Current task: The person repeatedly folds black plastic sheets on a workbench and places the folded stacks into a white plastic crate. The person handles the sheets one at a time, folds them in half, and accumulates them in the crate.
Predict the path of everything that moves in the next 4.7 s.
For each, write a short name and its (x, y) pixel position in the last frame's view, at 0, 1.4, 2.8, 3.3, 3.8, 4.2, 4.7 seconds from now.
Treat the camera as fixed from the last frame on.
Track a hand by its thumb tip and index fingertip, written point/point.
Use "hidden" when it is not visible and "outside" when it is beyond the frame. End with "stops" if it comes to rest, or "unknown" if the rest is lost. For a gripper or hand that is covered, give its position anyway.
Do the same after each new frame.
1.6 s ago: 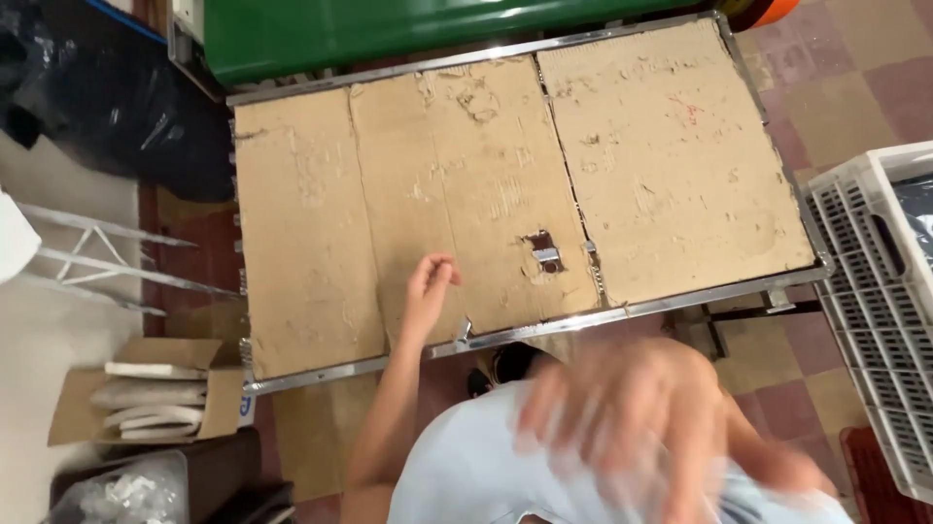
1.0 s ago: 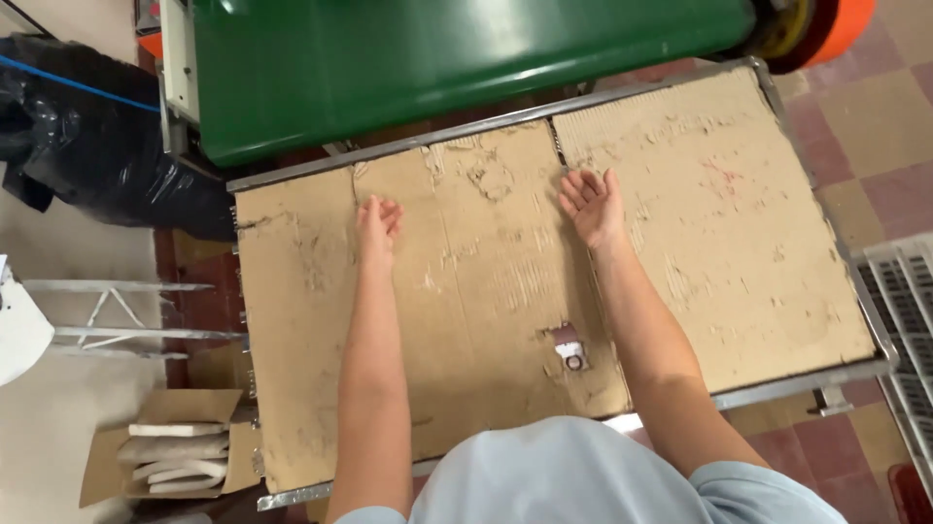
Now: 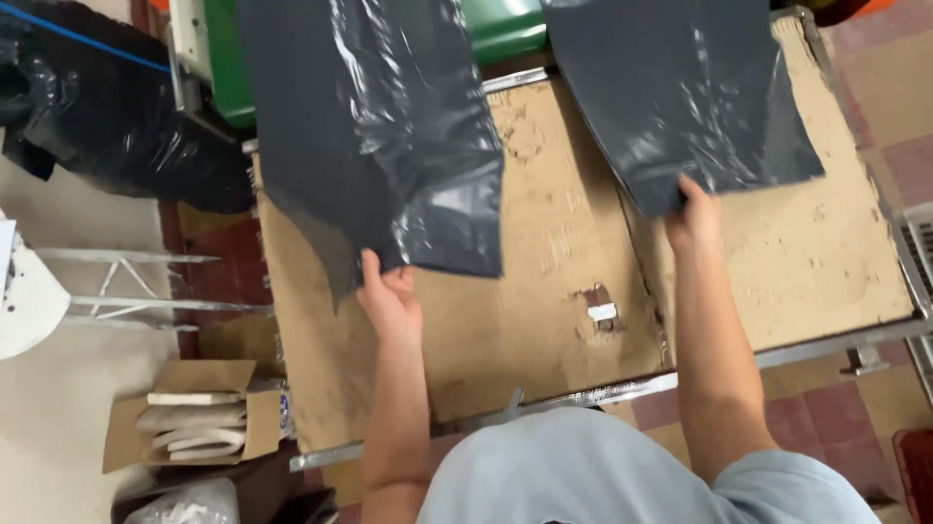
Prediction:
black plastic sheet bundle: (372, 116) (378, 207) (416, 266) (423, 326) (423, 334) (431, 332) (448, 336)
black plastic sheet bundle: (678, 80) (708, 185) stops
left hand: (369, 245)/(369, 251) (314, 314)/(285, 329) (334, 261)/(396, 243) (293, 289)/(325, 290) (426, 306)/(408, 272) (414, 362)/(374, 334) (426, 429)/(418, 422)
right hand: (678, 171)/(691, 164) (479, 262)/(506, 241) (452, 160)/(457, 154) (529, 341)/(516, 339) (397, 317)/(401, 267) (428, 336)/(432, 292) (453, 444)/(434, 397)

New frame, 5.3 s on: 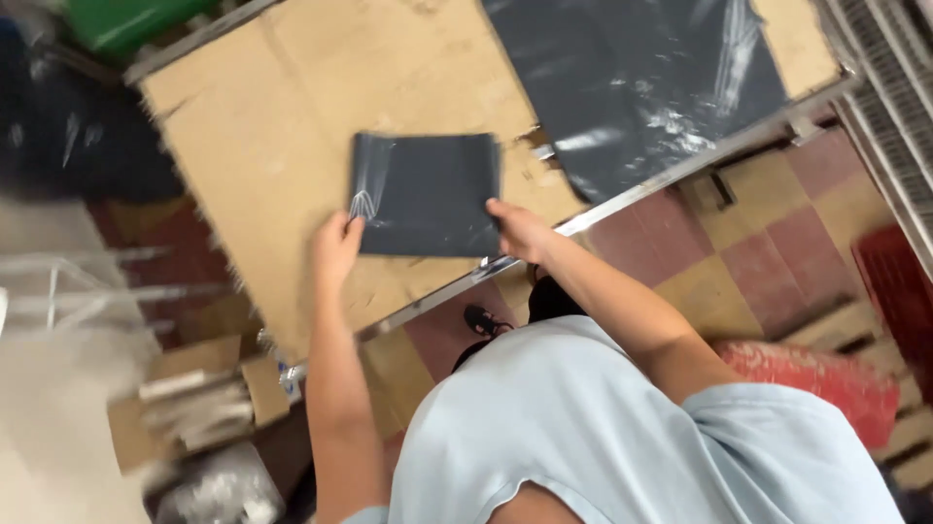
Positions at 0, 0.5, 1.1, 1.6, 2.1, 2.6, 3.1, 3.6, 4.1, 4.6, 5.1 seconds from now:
black plastic sheet bundle: (426, 194) (389, 224) stops
black plastic sheet bundle: (634, 80) (608, 31) outside outside (720, 112) (629, 26) (604, 11) (645, 18) (625, 75) (644, 78) (680, 63)
left hand: (364, 223)/(355, 238) (550, 187)/(543, 142) (577, 130)/(581, 108) (594, 114)/(569, 88) (744, 276)/(727, 273) outside/(480, 2) outside (476, 4)/(544, 2) (523, 90)/(482, 88) (639, 176)/(620, 178) (626, 2)/(607, 52)
right hand: (494, 196)/(483, 201) (731, 18)/outside outside outside outside outside outside outside (715, 87)/(711, 83) (630, 192)/(610, 164) (710, 129)/(694, 134)

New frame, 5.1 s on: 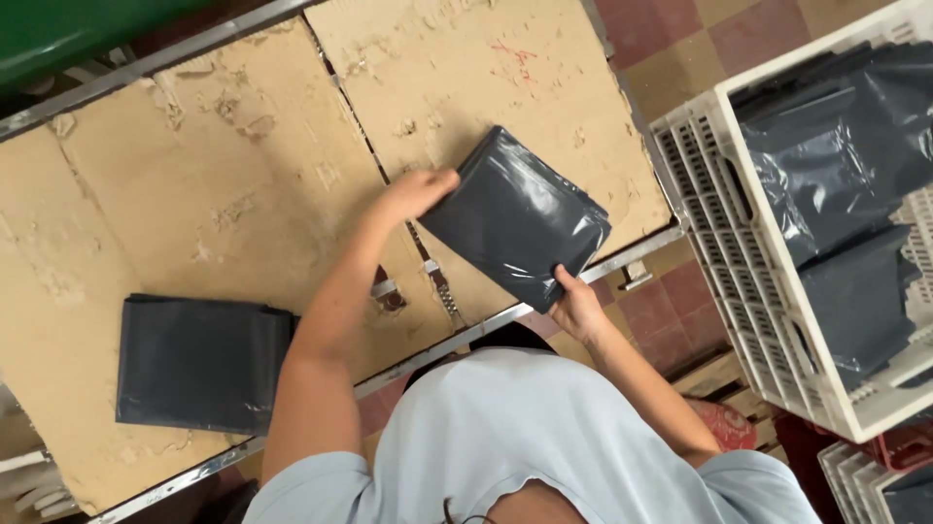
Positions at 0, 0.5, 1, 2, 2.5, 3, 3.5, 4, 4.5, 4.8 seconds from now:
black plastic sheet bundle: (201, 364) (201, 364) (201, 364) (210, 361) (259, 390) (690, 380) outside (867, 134) outside hidden
black plastic sheet bundle: (515, 215) (538, 231) (291, 331) (228, 337) (267, 372) (662, 362) (899, 182) (843, 137) (914, 125) (902, 123)
left hand: (451, 163)/(448, 191) (487, 208)/(472, 193) (181, 407)/(158, 421) (168, 339)/(112, 329) (243, 365)/(229, 348) (687, 330)/(697, 307) outside (907, 73)/(888, 49) outside (774, 221)/(775, 203)
right hand: (555, 265)/(545, 261) (549, 261)/(538, 264) (344, 348)/(342, 311) (254, 433)/(205, 409) (298, 404)/(304, 332) (720, 386)/(733, 342) outside (895, 177)/(894, 190) (920, 191)/outside (857, 226)/(888, 211)

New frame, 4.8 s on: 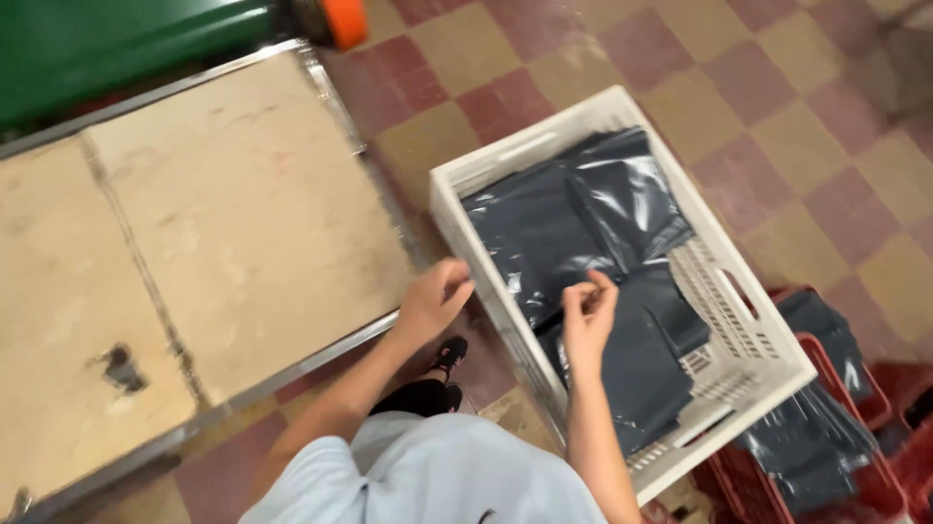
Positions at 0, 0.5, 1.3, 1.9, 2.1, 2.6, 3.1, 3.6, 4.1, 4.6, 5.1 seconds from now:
left hand: (475, 290)/(471, 273) (362, 408)/(360, 395) outside outside outside outside stops
right hand: (573, 290)/(593, 275) (384, 364)/(384, 345) (176, 394)/(178, 366) (131, 330)/(145, 285) (131, 326)/(148, 279) (128, 326)/(145, 279) (123, 335)/(144, 281) stops

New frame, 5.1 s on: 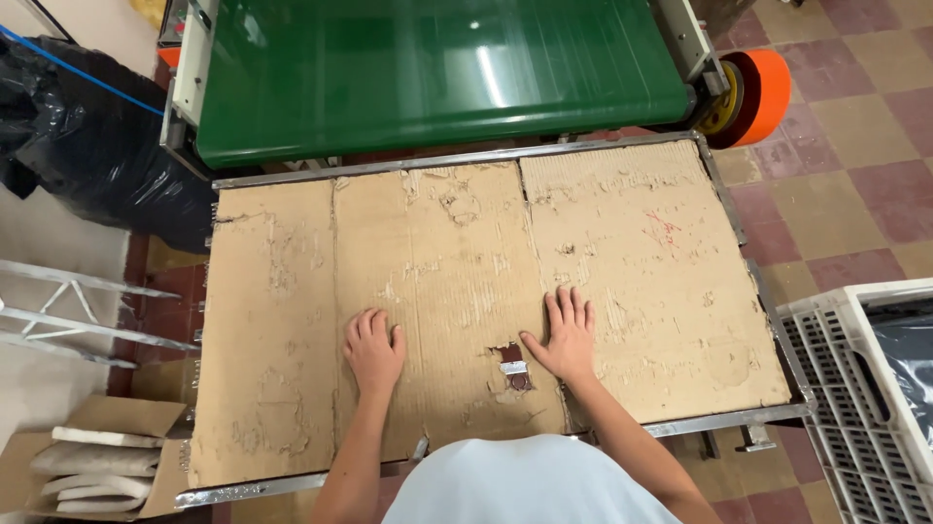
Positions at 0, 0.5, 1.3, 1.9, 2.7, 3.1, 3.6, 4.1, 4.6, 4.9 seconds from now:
black plastic sheet bundle: hidden hidden hidden hidden (324, 126) (311, 249) (349, 373) (348, 392) (339, 401) (340, 394)
black plastic sheet bundle: hidden hidden hidden hidden (564, 96) (575, 239) (556, 433) stops
left hand: (396, 329)/(385, 316) (395, 331)/(383, 317) (391, 262)/(388, 261) (370, 204)/(378, 207) (322, 187)/(341, 187) (300, 318)/(300, 321) outside (362, 392)/(356, 372) outside (383, 519)/(386, 508)
right hand: (521, 337)/(547, 297) (521, 338)/(547, 296) (559, 260)/(569, 245) (582, 200)/(576, 200) (600, 157)/(586, 173) (667, 341)/(639, 325) (459, 475)/(480, 448) (456, 483)/(472, 472) (463, 482)/(473, 487) (459, 497)/(470, 500)

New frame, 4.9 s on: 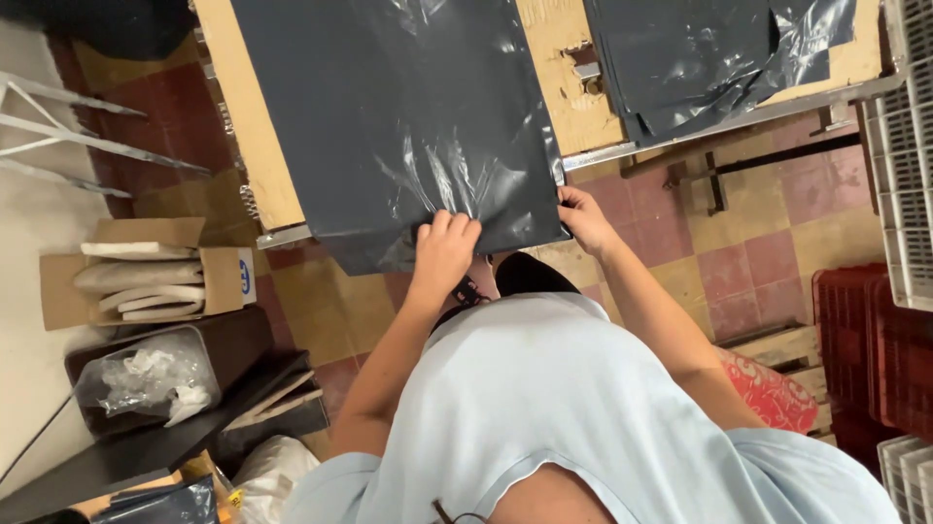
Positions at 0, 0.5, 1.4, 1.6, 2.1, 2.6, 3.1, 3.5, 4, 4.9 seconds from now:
black plastic sheet bundle: (401, 116) (406, 117) (391, 15) outside (381, 3) outside (396, 26) (377, 62) (383, 47) (397, 52)
left hand: (470, 236)/(473, 224) (310, 245)/(310, 248) (188, 59)/(205, 49) outside (326, 146)/(303, 158) (405, 1)/outside outside (222, 31)/(254, 34) (399, 89)/(379, 48) (343, 164)/(338, 152)
right hand: (540, 211)/(553, 210) (562, 184)/(558, 197) outside outside outside outside outside (491, 80)/(475, 64) (362, 86)/(363, 29) (393, 164)/(371, 104)

